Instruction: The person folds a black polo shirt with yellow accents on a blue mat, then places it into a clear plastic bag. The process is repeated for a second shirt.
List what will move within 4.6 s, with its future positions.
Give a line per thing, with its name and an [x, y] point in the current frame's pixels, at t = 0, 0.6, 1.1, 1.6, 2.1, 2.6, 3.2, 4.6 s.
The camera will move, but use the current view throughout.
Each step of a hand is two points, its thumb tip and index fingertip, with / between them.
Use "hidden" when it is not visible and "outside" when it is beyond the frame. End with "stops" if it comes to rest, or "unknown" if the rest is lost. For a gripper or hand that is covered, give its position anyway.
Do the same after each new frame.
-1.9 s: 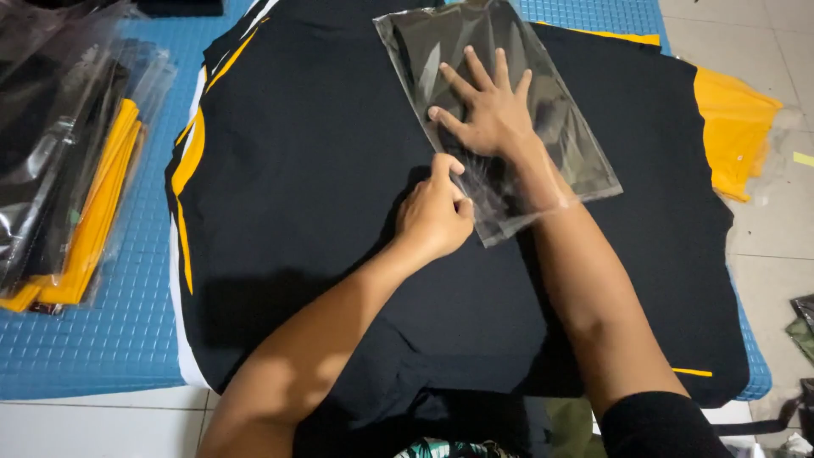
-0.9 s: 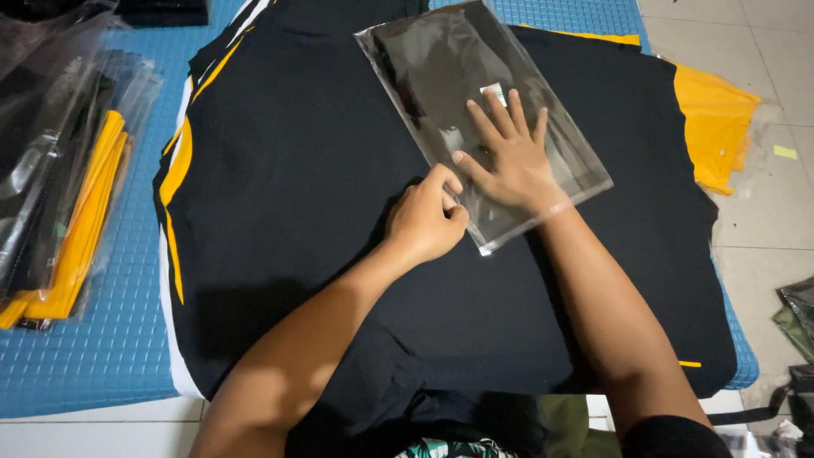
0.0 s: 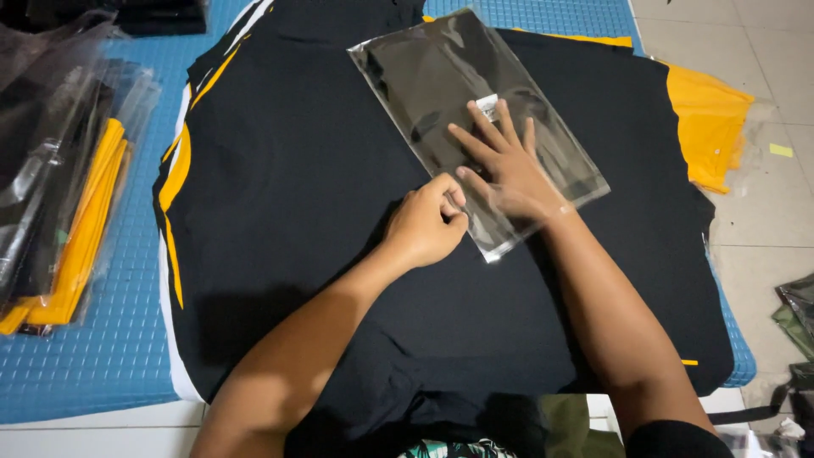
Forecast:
folded black shirt in clear plastic bag: [473, 125] [502, 182] [501, 184] [498, 199] [501, 200] [509, 198] [499, 198] outside
left hand: [460, 218]/[461, 208] [547, 342]/[544, 317] [467, 135]/[467, 85] [465, 166]/[421, 159] [484, 191]/[459, 141] [418, 164]/[379, 119] [392, 191]/[383, 188] outside
right hand: [458, 173]/[447, 129] [651, 268]/[649, 260] [577, 297]/[598, 271] [564, 275]/[595, 249] [487, 268]/[523, 209] [487, 270]/[523, 213] [536, 285]/[556, 270] [27, 100]/[22, 95]

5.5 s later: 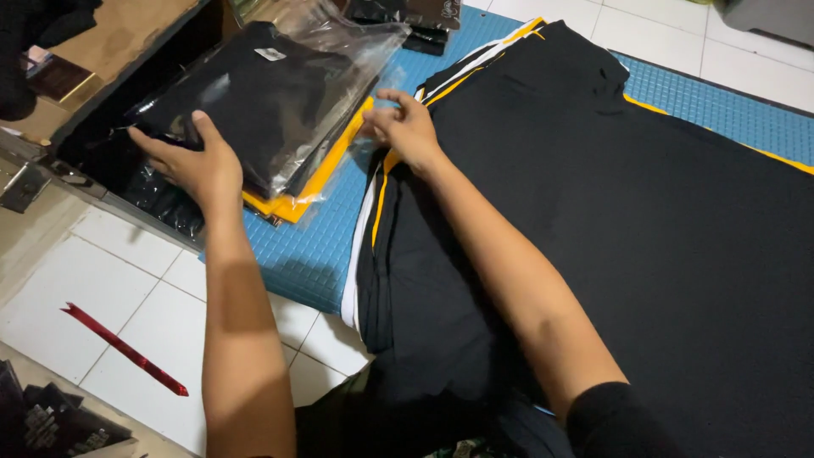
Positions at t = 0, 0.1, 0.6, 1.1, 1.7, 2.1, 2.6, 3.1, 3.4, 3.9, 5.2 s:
left hand: [195, 116]/[129, 131] [206, 101]/[130, 103] [295, 100]/[253, 72] [305, 110]/[258, 79] [325, 129]/[299, 79] [479, 275]/[460, 234] [409, 265]/[394, 247] [372, 258]/[365, 255] [404, 274]/[391, 261] [401, 264]/[392, 265] [414, 327]/[375, 341]
right hand: [366, 112]/[375, 94] [382, 141]/[385, 124] [418, 175]/[417, 148] [422, 182]/[421, 152] [581, 271]/[600, 232] [688, 363]/[721, 332] outside outside outside outside outside

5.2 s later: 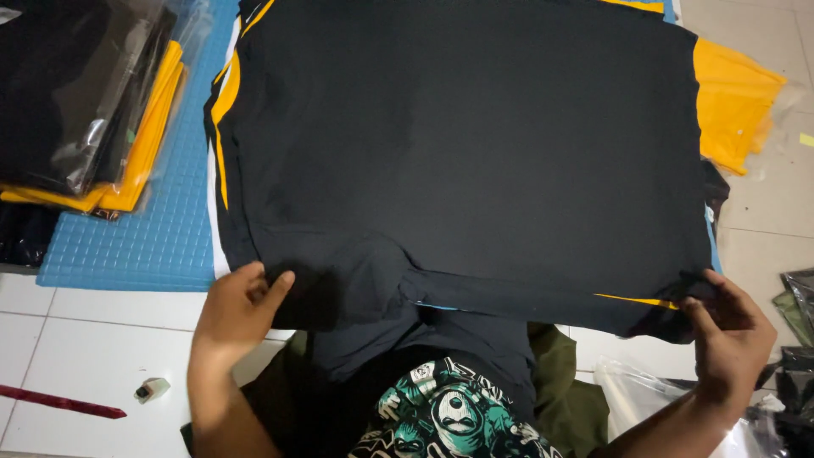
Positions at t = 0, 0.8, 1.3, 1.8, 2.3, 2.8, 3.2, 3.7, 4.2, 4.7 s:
black shirt: [464, 146] [472, 112] [476, 87] [476, 89] [470, 89] [468, 88] [469, 88] [469, 91] [474, 82] [474, 82]
left hand: [291, 275]/[252, 302] [265, 108]/[264, 109] [284, 36]/[284, 46] [303, 52]/[298, 51] [250, 126]/[248, 124] [243, 135]/[248, 129] [245, 132]/[252, 135] [239, 138]/[245, 141] [423, 146]/[430, 134] [521, 164]/[531, 134]
right hand: [687, 299]/[707, 272] [750, 166]/[752, 166] [712, 108]/[715, 106] [681, 112]/[683, 116] [685, 136]/[696, 139] [698, 149]/[701, 163] [700, 154]/[701, 160] [707, 155]/[709, 159] [646, 125]/[657, 111] [618, 132]/[644, 111]

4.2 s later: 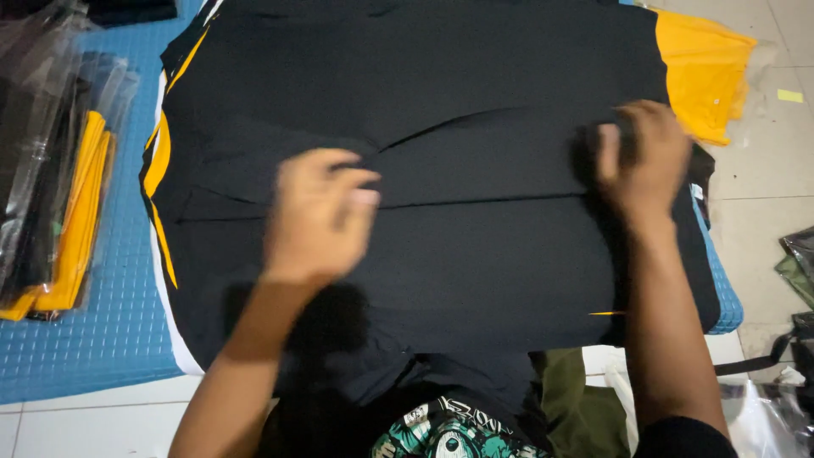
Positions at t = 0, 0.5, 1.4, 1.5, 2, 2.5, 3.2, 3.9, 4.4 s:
black shirt: [413, 114] [413, 114] [410, 117] [412, 117] [410, 117] [408, 115] [418, 110] [429, 111] [432, 111]
left hand: [364, 196]/[370, 180] [482, 188]/[488, 152] [376, 199]/[354, 164] [344, 197]/[324, 226] [264, 206]/[229, 194] [260, 206]/[236, 185] [263, 205]/[255, 195] [268, 177]/[242, 145] [275, 146]/[250, 106]
right hand: [608, 127]/[618, 111] [582, 134]/[606, 106] [603, 122]/[633, 96] [604, 123]/[635, 96] [604, 124]/[635, 99] [541, 158]/[536, 127] [301, 197]/[305, 192] [301, 90]/[301, 52] [254, 51]/[270, 39]

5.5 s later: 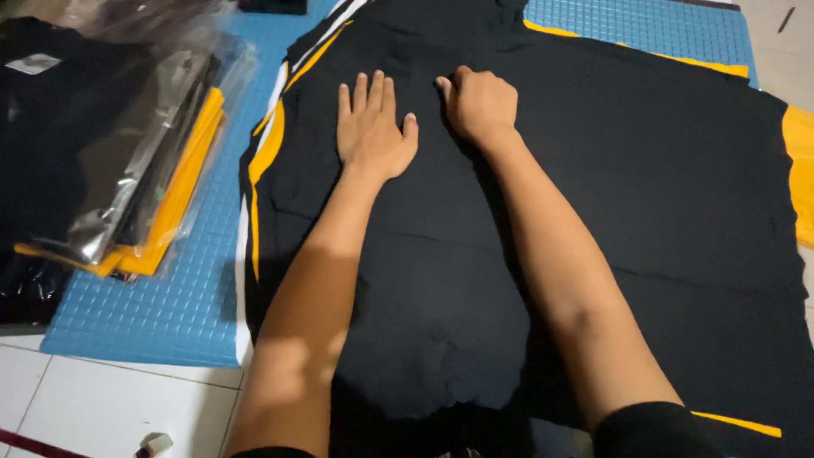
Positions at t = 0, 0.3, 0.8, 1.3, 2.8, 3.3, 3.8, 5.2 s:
left hand: [412, 114]/[387, 77] [416, 103]/[388, 66] [402, 80]/[380, 40] [394, 68]/[391, 53] [363, 139]/[349, 117] [356, 125]/[357, 105] [431, 176]/[408, 132] [443, 143]/[443, 98]
right hand: [441, 78]/[460, 94] [457, 74]/[472, 86] [454, 95]/[475, 92] [468, 97]/[471, 89] [449, 202]/[456, 172] [470, 189]/[466, 162] [502, 188]/[519, 152] [692, 180]/[723, 147]

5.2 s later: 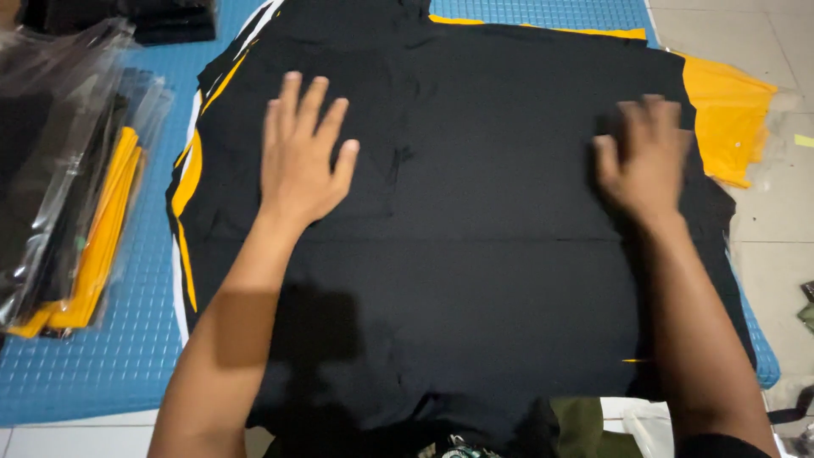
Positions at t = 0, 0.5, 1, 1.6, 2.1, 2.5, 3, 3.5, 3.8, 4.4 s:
black shirt: [439, 137] [439, 137] [434, 138] [431, 130] [432, 136] [433, 133] [434, 135] [440, 136] [447, 141] [442, 161]
left hand: [353, 144]/[345, 100] [347, 74]/[329, 53] [410, 46]/[422, 31] [409, 48]/[422, 24] [334, 36]/[329, 16] [280, 43]/[268, 32] [284, 25]/[281, 27] [256, 31]/[252, 28] [242, 56]/[240, 42] [242, 128]/[235, 121]
right hand: [601, 140]/[621, 105] [616, 66]/[624, 44] [648, 50]/[642, 44] [679, 39]/[674, 36] [664, 48]/[659, 38] [654, 49]/[655, 39] [655, 47]/[658, 41] [673, 52]/[679, 48] [693, 76]/[702, 66] [700, 108]/[706, 98]

